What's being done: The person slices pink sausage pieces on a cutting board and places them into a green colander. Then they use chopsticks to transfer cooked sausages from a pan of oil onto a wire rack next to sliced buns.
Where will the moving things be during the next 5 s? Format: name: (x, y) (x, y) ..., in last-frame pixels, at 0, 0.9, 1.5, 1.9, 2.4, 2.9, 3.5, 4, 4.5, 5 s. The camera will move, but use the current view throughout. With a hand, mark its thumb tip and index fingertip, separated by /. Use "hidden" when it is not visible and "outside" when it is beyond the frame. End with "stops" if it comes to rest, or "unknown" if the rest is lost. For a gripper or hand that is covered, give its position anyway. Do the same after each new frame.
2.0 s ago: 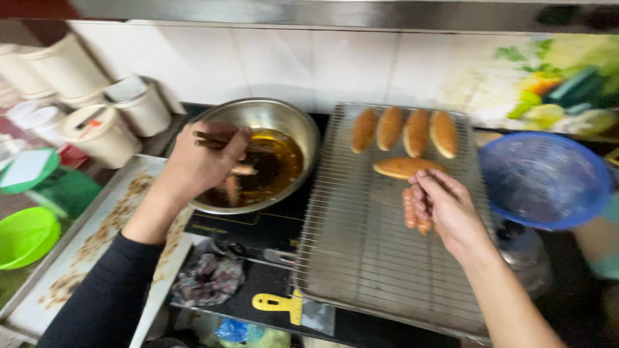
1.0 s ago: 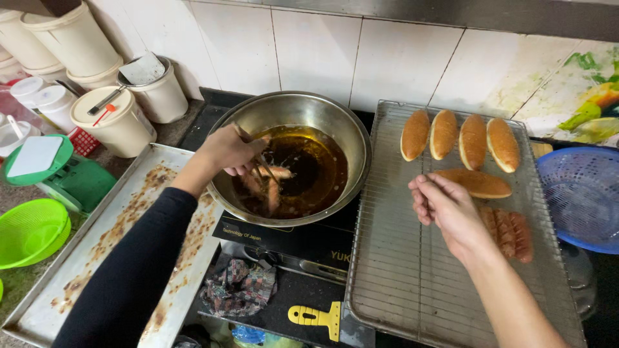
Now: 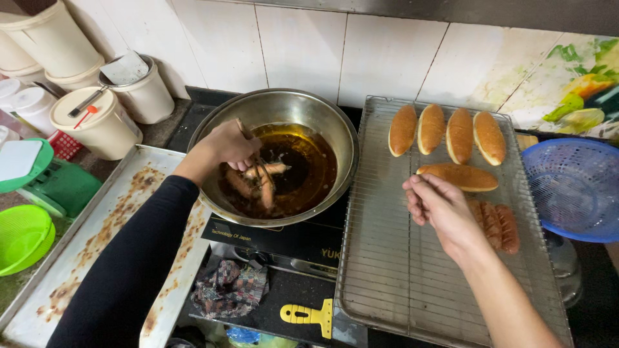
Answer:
wooden chopsticks: (254, 155) (189, 206) (179, 216) (176, 216) (175, 221) (177, 219) (179, 218) (184, 210) (186, 209) (188, 204)
fried sausage: (267, 191) (214, 179) (199, 185) (197, 185) (195, 186) (195, 187) (189, 192) (207, 173) (192, 176) (211, 165)
left hand: (259, 142)/(252, 158) (190, 209)/(185, 208) (179, 218)/(178, 214) (179, 218)/(178, 212) (179, 220)/(177, 217) (181, 218)/(177, 220) (188, 218)/(180, 217) (188, 210)/(183, 212) (194, 208)/(186, 211) (191, 206)/(187, 206)
right hand: (415, 180)/(406, 190) (363, 188)/(358, 200) (359, 190)/(353, 203) (357, 191)/(350, 204) (352, 189)/(346, 202) (353, 191)/(347, 205) stops

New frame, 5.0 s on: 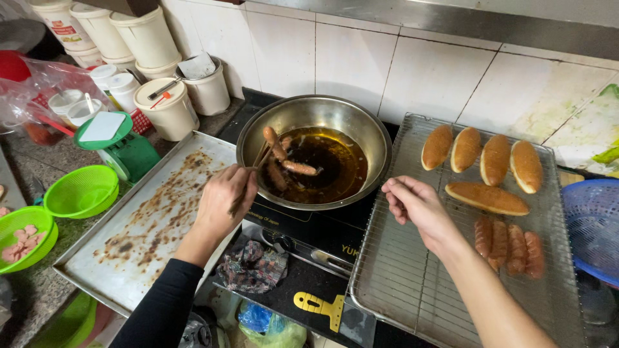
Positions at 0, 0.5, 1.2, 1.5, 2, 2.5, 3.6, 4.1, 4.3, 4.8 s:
wooden chopsticks: (251, 176) (246, 181) (429, 213) (428, 220) (339, 152) (276, 123) (289, 125) (254, 122) (244, 133) (238, 151)
fried sausage: (276, 144) (258, 149) (463, 239) (465, 240) (454, 215) stops
fried sausage: (286, 144) (286, 144) (286, 144) (286, 144) (286, 144) (286, 144) (288, 139) (280, 109) (272, 112) (261, 132)
left hand: (253, 177)/(248, 178) (254, 180)/(249, 176) (432, 204)/(432, 214) (429, 205)/(425, 221) (345, 146)/(341, 150) (283, 115)/(276, 118) (292, 121)/(286, 121) (255, 118)/(251, 123) (241, 129)/(241, 131) (235, 152)/(233, 157)
right hand: (392, 183)/(385, 193) (407, 184)/(400, 196) (570, 253)/(558, 258) (576, 262)/(566, 267) (489, 210)/(477, 220) (430, 161)/(422, 169) (417, 161)/(409, 170) (391, 157)/(384, 168) (384, 162)/(377, 172) (376, 167)/(370, 179)

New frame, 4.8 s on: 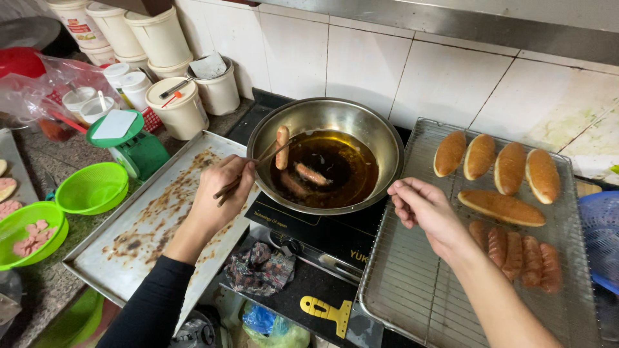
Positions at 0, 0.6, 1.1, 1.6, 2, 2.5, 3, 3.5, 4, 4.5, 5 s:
wooden chopsticks: (255, 164) (249, 169) (247, 170) (249, 172) (249, 173) (247, 173) (244, 175) (247, 170) (241, 180) (361, 189) (422, 206)
fried sausage: (282, 147) (276, 149) (273, 150) (274, 152) (272, 155) (279, 149) (266, 151) (282, 144) (261, 152) (426, 197) (463, 236)
left hand: (252, 165)/(249, 169) (246, 168)/(247, 169) (246, 169)/(248, 168) (248, 169)/(248, 169) (248, 169)/(248, 171) (247, 169)/(247, 169) (250, 171)/(249, 171) (247, 165)/(246, 168) (249, 173)/(244, 178) (365, 180)/(371, 187) (424, 192)/(423, 203)
right hand: (398, 184)/(391, 196) (395, 185)/(388, 197) (393, 184)/(387, 196) (393, 184)/(385, 196) (393, 184)/(386, 197) (395, 185)/(388, 196) (395, 185)/(388, 197) (394, 187)/(388, 197) (398, 188)/(392, 199) (512, 205)/(504, 210) (551, 241)/(537, 245)

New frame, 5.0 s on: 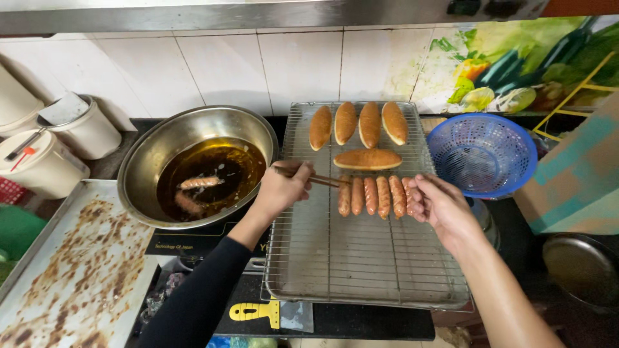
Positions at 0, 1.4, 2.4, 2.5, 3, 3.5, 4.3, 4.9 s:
wooden chopsticks: (311, 177) (177, 148) (199, 135) (195, 134) (178, 132) (89, 143) (74, 168) (78, 168)
fried sausage: (344, 195) (264, 165) stops
fried sausage: (200, 183) (200, 183) (208, 168) (207, 169) (200, 162) (126, 124) (106, 143) (114, 142)
left hand: (309, 163)/(314, 174) (183, 148)/(182, 148) (205, 124)/(198, 130) (203, 123)/(198, 130) (181, 127)/(176, 130) (94, 139)/(89, 145) (73, 169)/(72, 171) (80, 166)/(80, 171)
right hand: (418, 179)/(409, 186) (314, 144)/(310, 153) (324, 150)/(320, 158) (327, 152)/(322, 160) (309, 147)/(305, 157) (268, 142)/(264, 154) (245, 146)/(243, 158) (247, 147)/(245, 160)

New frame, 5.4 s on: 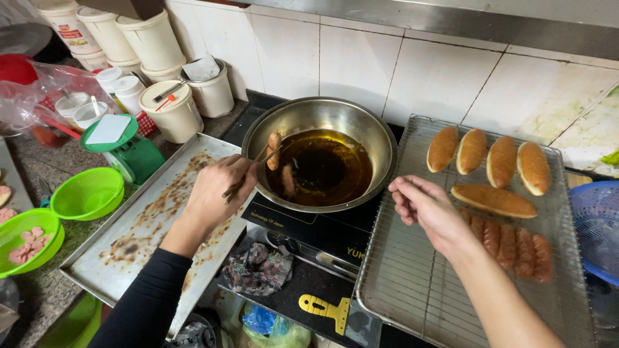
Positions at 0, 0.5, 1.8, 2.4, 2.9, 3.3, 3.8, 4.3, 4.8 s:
wooden chopsticks: (252, 169) (250, 171) (250, 171) (248, 170) (246, 175) (351, 187) (414, 195) (394, 188) (269, 152)
fried sausage: (274, 151) (271, 152) (278, 145) (278, 142) (259, 148) (415, 184) (453, 225) (443, 223) (443, 223)
left hand: (255, 171)/(248, 174) (254, 170)/(246, 175) (255, 172)/(247, 176) (252, 168)/(247, 170) (253, 174)/(247, 174) (357, 182)/(358, 183) (417, 183)/(415, 191) (395, 178)/(393, 183) (278, 132)/(264, 149)
right hand: (399, 181)/(393, 193) (399, 181)/(393, 193) (400, 182)/(393, 194) (402, 183)/(396, 195) (412, 188)/(404, 198) (509, 200)/(501, 206) (554, 238)/(543, 245) (505, 208)/(495, 215) (457, 187)/(449, 195)

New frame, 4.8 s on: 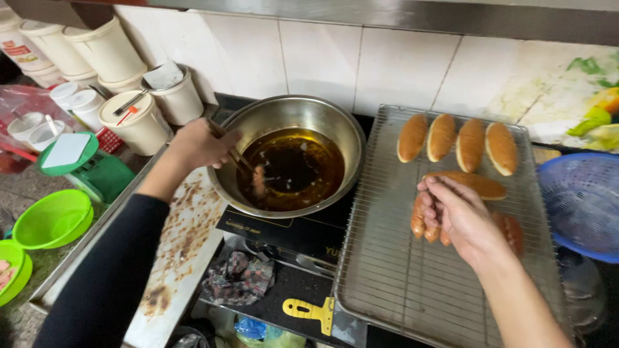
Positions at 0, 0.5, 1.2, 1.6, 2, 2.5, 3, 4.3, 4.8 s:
wooden chopsticks: (235, 155) (252, 152) (246, 152) (232, 160) (205, 164) (201, 179) (200, 177) (198, 181) (199, 182)
fried sausage: (258, 181) (258, 181) (261, 184) (253, 166) (229, 140) (218, 154) (217, 152) (214, 155) (213, 159)
left hand: (242, 133)/(230, 152) (260, 136)/(248, 147) (247, 141)/(244, 153) (236, 159)/(233, 162) (211, 162)/(205, 162) (202, 180)/(200, 177) (201, 181)/(197, 178) stops
right hand: (431, 182)/(423, 191) (419, 178)/(412, 187) (415, 180)/(407, 190) (400, 180)/(393, 189) (382, 175)/(375, 186) (370, 176)/(364, 186) (371, 177)/(364, 188) (370, 179)/(363, 191) (373, 181)/(367, 193)

